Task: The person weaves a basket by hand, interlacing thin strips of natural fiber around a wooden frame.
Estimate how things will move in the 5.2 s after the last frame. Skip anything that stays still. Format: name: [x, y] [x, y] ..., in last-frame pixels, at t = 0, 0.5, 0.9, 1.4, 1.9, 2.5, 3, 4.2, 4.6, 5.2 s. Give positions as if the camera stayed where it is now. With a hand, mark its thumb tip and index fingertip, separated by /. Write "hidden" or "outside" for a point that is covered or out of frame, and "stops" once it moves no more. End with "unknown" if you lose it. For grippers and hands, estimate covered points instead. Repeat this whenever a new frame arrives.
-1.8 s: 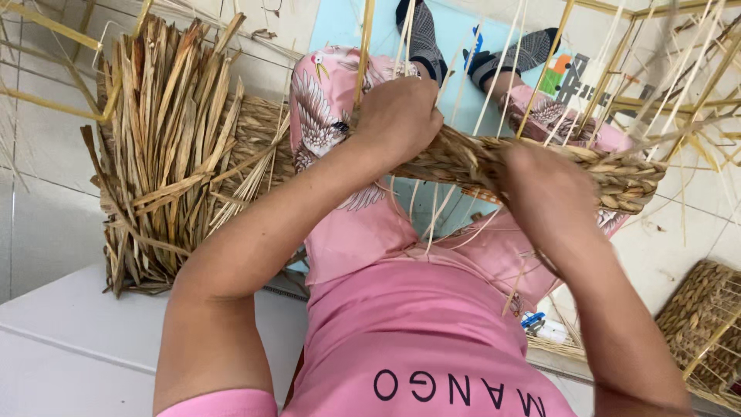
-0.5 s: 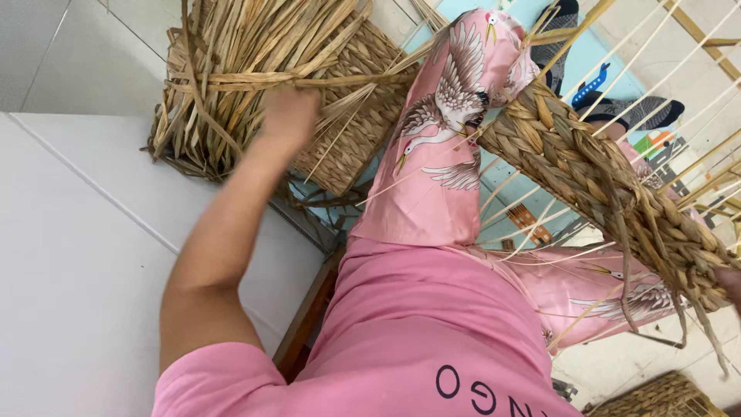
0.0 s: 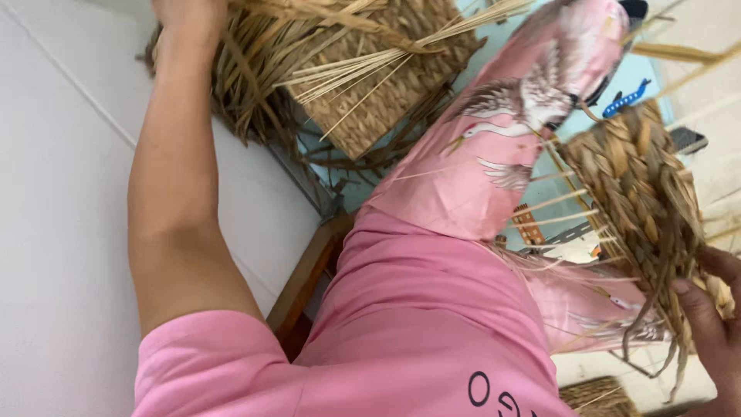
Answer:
partly woven basket on a frame: [643, 208] [636, 218] [630, 227] [642, 232] stops
small bunch of dried fiber strips: [353, 164] [353, 164] [333, 164] [340, 172] [341, 178] [420, 102] [288, 28] hidden hidden hidden

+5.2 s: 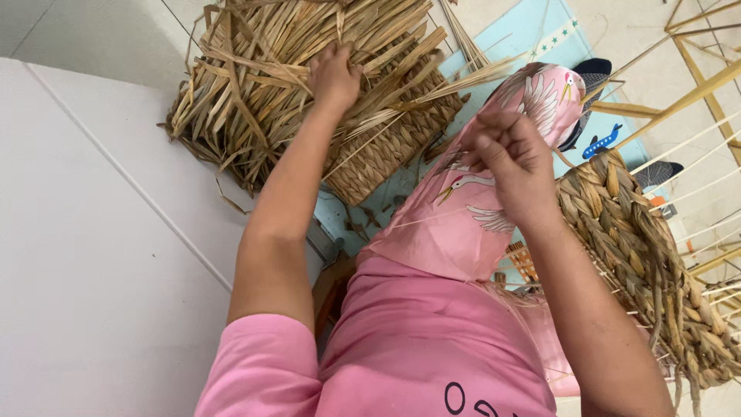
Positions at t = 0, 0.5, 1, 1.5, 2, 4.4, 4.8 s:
partly woven basket on a frame: [643, 255] [643, 255] [643, 255] [649, 267] [635, 268] [624, 273] [629, 271]
long thin brown fiber strip: hidden [452, 118] [478, 137] [647, 264] [620, 273] outside [724, 321]
left hand: [360, 67]/[352, 38] [428, 115]/[432, 106] [372, 107]/[375, 99] [620, 182]/[625, 182] [583, 187]/[587, 180] [614, 203]/[617, 203] [623, 207]/[621, 203]
right hand: [482, 141]/[481, 120] [465, 138]/[471, 99] outside outside [628, 207]/[629, 204] outside [632, 251]/[662, 233]

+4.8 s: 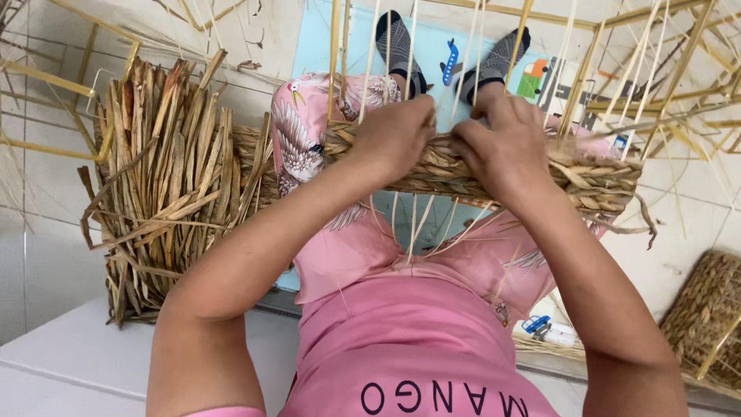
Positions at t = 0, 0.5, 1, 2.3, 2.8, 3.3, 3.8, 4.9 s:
partly woven basket on a frame: [480, 164] [473, 161] [464, 168] [473, 165] [477, 167] [472, 167] [465, 166] [471, 162]
long thin brown fiber strip: [556, 156] [545, 192] [548, 133] [497, 198] [530, 156] [534, 82] [570, 100] [568, 134]
left hand: [428, 125]/[424, 122] [436, 117]/[445, 103] [436, 138]/[438, 132] [452, 129]/[443, 108] [460, 146]/[467, 137] [456, 136]/[454, 128] [461, 131]/[459, 126] [468, 133]/[461, 134]
right hand: [457, 154]/[458, 127] [448, 180]/[467, 159] [612, 48]/[569, 51] [489, 156]/[496, 145] [501, 135]/[514, 128] [474, 133]/[460, 115] [634, 124]/[607, 111] [534, 156]/[551, 138]

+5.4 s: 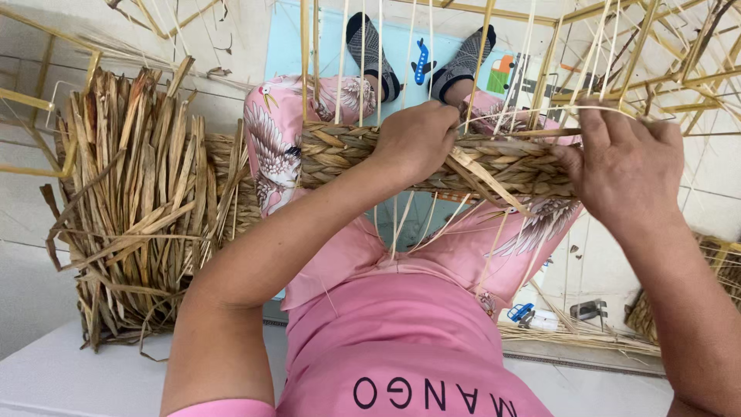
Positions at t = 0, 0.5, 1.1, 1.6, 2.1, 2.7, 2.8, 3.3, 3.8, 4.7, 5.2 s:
long thin brown fiber strip: [556, 132] [573, 145] [553, 124] [562, 88] [490, 53] [523, 104] [547, 104] [616, 141] [604, 137] [544, 156] [521, 200]
left hand: [453, 130]/[448, 129] [453, 131]/[448, 122] [466, 141]/[466, 128] [469, 125]/[464, 112] [449, 130]/[452, 131] [484, 126]/[499, 129] [476, 131]/[478, 135] [477, 130]/[479, 133] [480, 139]/[482, 134] [485, 125]/[482, 119] [483, 132]/[489, 127]
right hand: [548, 147]/[573, 104] [714, 131]/[740, 112] [574, 149]/[600, 132] [462, 173]/[476, 162] [471, 84]/[479, 69] [527, 126]/[548, 124] [565, 112]/[579, 113] [703, 131]/[660, 136] [560, 156]/[566, 152] [532, 156]/[510, 165] [515, 141]/[523, 122]

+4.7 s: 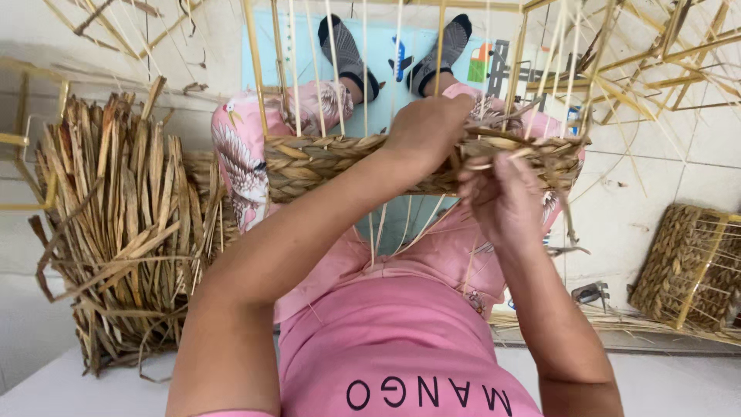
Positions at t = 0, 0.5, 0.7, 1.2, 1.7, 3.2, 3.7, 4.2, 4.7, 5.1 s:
partly woven basket on a frame: [423, 164] [422, 158] [422, 150] [429, 151] [433, 138] [427, 158] [429, 160] [426, 166] stops
long thin brown fiber strip: [521, 151] [502, 197] [507, 198] [521, 208] [521, 208] [521, 208] [527, 217] [507, 230] [535, 219] [533, 119]
wide golden fiber strip: hidden hidden hidden hidden [198, 176] [422, 146] [570, 162] [554, 150] [550, 156] [558, 143]
left hand: [463, 122]/[459, 116] [461, 130]/[467, 124] [465, 117]/[470, 112] [420, 99]/[418, 71] [215, 193]/[208, 190] [362, 127]/[361, 121] [471, 116]/[465, 108] [458, 142]/[461, 138] [470, 122]/[475, 119] [480, 133]/[471, 130]
right hand: [511, 151]/[490, 161] [493, 137]/[499, 117] [504, 146]/[517, 146] [594, 167]/[590, 164] [590, 134]/[595, 123] [598, 160]/[633, 118] [512, 150]/[511, 137] [467, 139]/[471, 130] [488, 177]/[501, 164] [516, 135]/[526, 122]

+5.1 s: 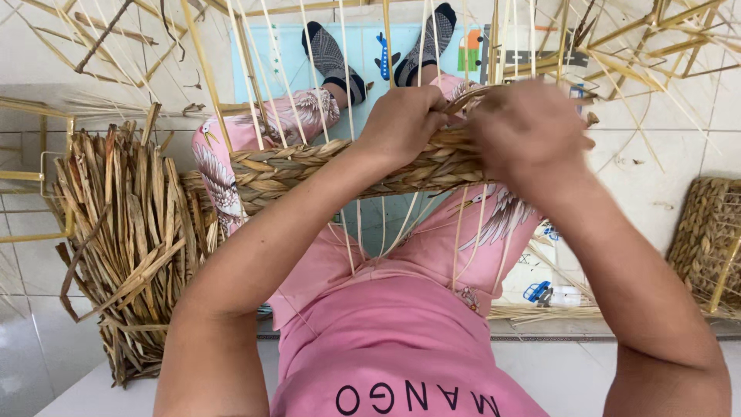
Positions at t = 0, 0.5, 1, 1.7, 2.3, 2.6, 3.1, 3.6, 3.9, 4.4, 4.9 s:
partly woven basket on a frame: [396, 162] [396, 164] [393, 160] [391, 161] [391, 164] [392, 162] [387, 160] [384, 160] [380, 160] [387, 162] [385, 166]
long thin brown fiber strip: [498, 98] [488, 46] hidden hidden hidden hidden hidden hidden hidden hidden hidden
wide golden fiber strip: [521, 122] [517, 90] [510, 128] [537, 125] [532, 68] [545, 95] [580, 101] [520, 125] [515, 141] [569, 101] [523, 151]
left hand: [446, 120]/[437, 119] [436, 115]/[435, 103] [443, 124]/[443, 120] [453, 133]/[461, 122] [454, 121]/[456, 110] [452, 123]/[455, 112] [458, 119]/[460, 111] [471, 109]/[462, 106] [477, 99]/[477, 96] [486, 111]/[486, 104] [473, 117]/[478, 107]
right hand: [472, 120]/[477, 105] [512, 70]/[493, 91] [509, 122]/[530, 87] [506, 123]/[512, 109] [480, 141]/[482, 135] [478, 90]/[473, 90] [547, 134]/[618, 48] [484, 134]/[495, 126] [506, 160]/[514, 141] [507, 116]/[507, 105] [507, 80]/[503, 92]

